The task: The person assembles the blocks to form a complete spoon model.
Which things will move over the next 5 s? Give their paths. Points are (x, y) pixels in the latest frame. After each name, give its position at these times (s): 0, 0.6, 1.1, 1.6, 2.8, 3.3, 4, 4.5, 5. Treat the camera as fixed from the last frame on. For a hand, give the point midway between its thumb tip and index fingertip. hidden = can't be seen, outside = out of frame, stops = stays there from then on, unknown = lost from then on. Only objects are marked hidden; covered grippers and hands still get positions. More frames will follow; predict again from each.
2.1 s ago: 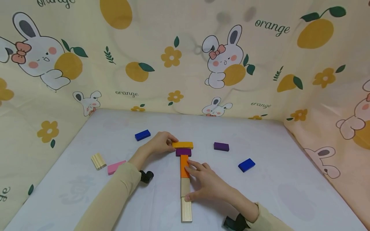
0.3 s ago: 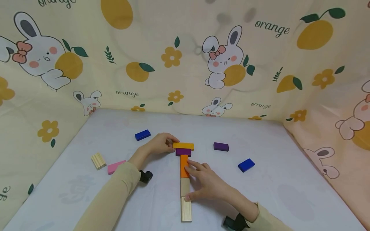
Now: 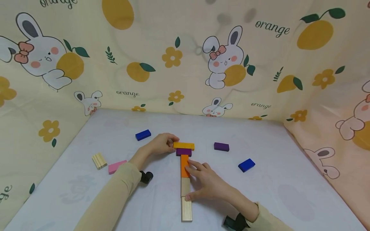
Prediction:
striped natural wood block: (99, 161) (99, 161) (99, 161) (99, 161) (100, 160) (101, 157) (102, 152) (118, 143) (157, 143)
left hand: (181, 146) (159, 144) (128, 150) (105, 153) (106, 159) (106, 158) (107, 153) (122, 143) (160, 144)

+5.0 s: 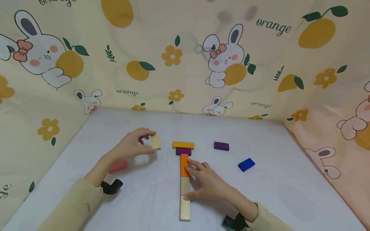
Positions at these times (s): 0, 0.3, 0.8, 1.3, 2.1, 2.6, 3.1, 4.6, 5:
striped natural wood block: (156, 142) (163, 138) (166, 135) (170, 133) (172, 133) (174, 135) stops
left hand: (160, 143) (167, 139) (170, 136) (173, 132) (175, 133) (177, 135) (177, 136) (188, 162) (188, 167)

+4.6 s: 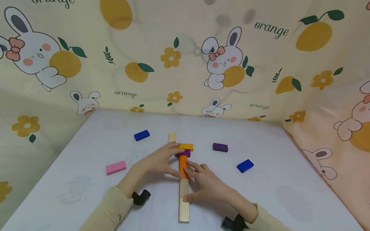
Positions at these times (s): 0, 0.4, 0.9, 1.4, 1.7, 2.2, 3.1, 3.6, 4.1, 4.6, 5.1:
blue rectangular block: (245, 166) (245, 166) (245, 166) (245, 166) (245, 166) (245, 166) (245, 166) (244, 165) (244, 165) (243, 165) (223, 155)
right hand: (186, 183) (186, 184) (185, 187) (185, 186) (190, 177) (228, 158) (249, 169) (248, 169) (248, 167) (246, 167) (227, 155)

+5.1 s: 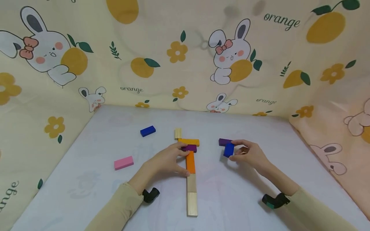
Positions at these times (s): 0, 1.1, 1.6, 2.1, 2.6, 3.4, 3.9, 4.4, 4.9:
blue rectangular block: (229, 150) (200, 134) stops
right hand: (234, 150) (205, 134) (203, 133) (203, 133) (204, 132) (230, 138) (233, 142) stops

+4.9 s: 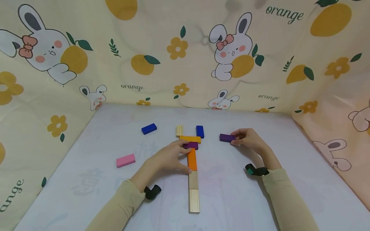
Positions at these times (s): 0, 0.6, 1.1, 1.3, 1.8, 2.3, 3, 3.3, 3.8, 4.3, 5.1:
dark purple rectangular block: (227, 138) (222, 129) (195, 130) (193, 131) (191, 133) stops
right hand: (234, 139) (228, 132) (202, 132) (200, 132) (197, 131) (198, 129) (197, 131) (196, 132) (200, 133) (201, 145) (198, 154)

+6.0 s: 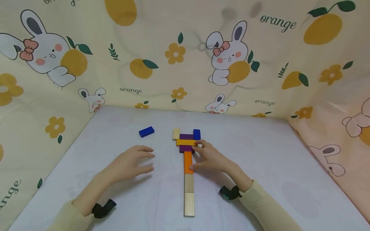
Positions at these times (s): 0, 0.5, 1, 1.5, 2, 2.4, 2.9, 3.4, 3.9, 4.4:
pink rectangular block: (122, 163) (122, 163) (122, 163) (122, 163) (122, 162) (122, 162) (122, 161) (124, 159) (159, 135) (180, 128)
left hand: (158, 163) (123, 160) (121, 164) (122, 164) (123, 164) (122, 163) (122, 162) (124, 159) (159, 136) (180, 128)

